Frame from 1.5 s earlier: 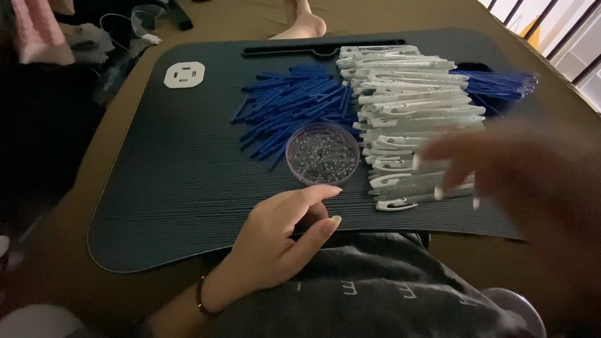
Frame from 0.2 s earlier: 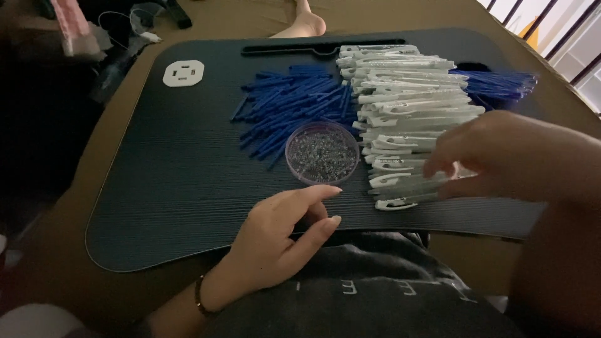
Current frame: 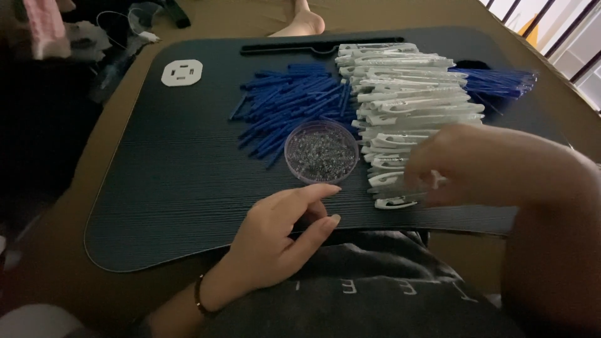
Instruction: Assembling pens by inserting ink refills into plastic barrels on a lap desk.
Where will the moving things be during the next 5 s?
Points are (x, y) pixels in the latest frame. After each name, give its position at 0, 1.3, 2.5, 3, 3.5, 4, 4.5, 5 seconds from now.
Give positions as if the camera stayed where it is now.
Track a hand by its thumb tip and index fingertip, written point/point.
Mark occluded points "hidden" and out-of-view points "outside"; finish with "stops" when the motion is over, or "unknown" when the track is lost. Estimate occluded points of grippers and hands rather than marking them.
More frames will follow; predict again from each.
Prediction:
clear pen barrel with white clip: (415, 200) (380, 183) (345, 170) stops
small metal spring: hidden hidden hidden hidden hidden hidden (363, 131) (410, 133)
left hand: (332, 222)/(336, 187) (340, 230)/(343, 194) (315, 204)/(328, 177) stops
right hand: (431, 198)/(425, 198) (383, 201)/(379, 187) (343, 178)/(339, 174) (354, 179)/(368, 169) (352, 176)/(362, 174) (359, 164)/(354, 162) (393, 117)/(389, 121) (442, 133)/(443, 116)

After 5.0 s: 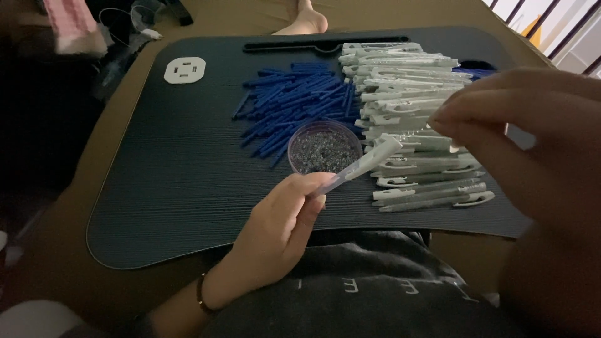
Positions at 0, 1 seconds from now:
right hand: (448, 132)/(450, 115) (527, 93)/(525, 90)

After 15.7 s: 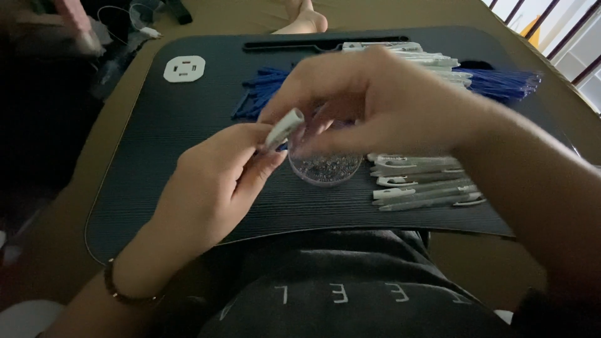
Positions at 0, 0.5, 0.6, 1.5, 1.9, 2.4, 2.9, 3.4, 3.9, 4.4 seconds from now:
clear pen barrel with white clip: (277, 134) (293, 153) (292, 153) (300, 157) (311, 174) (320, 184) (314, 187) (313, 181) (322, 188) (326, 189)
blue plastic pen plunger: hidden hidden hidden (373, 115) (381, 146) (383, 156) (389, 165) (399, 168) (394, 183) (390, 189)
left hand: (278, 160)/(280, 140) (284, 172)/(281, 168) (284, 172)/(281, 167) (294, 180)/(288, 172) (302, 191)/(304, 181) (303, 205)/(321, 200) (313, 203)/(326, 179) (312, 196)/(297, 190) (317, 201)/(308, 201) (318, 205)/(309, 197)
right hand: (309, 153)/(276, 119) (337, 91)/(331, 98) (337, 95)/(329, 99) (386, 106)/(397, 76) (398, 140)/(415, 116) (404, 149)/(400, 137) (409, 155)/(414, 165) (406, 178)/(413, 158) (392, 194)/(393, 180) (385, 196)/(388, 191)

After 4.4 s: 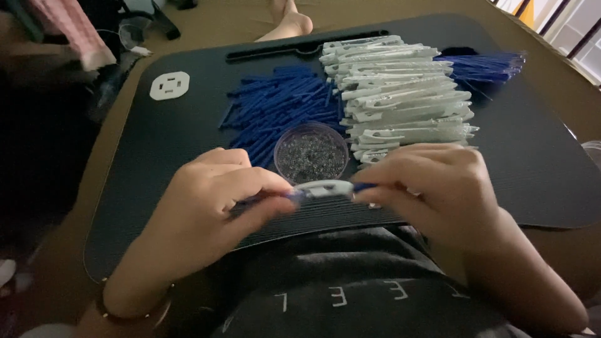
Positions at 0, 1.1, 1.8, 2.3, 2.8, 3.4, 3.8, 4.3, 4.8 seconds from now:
clear pen barrel with white clip: (381, 206) (381, 206) (381, 206) (381, 206) (381, 206) (424, 202) (425, 204) (429, 212) (417, 217)
left hand: (293, 209)/(286, 201) (300, 207)/(295, 196) (298, 196)/(291, 158) (293, 195)/(287, 163) (293, 195)/(289, 165) stops
right hand: (362, 195)/(365, 189) (355, 181)/(365, 223) unknown

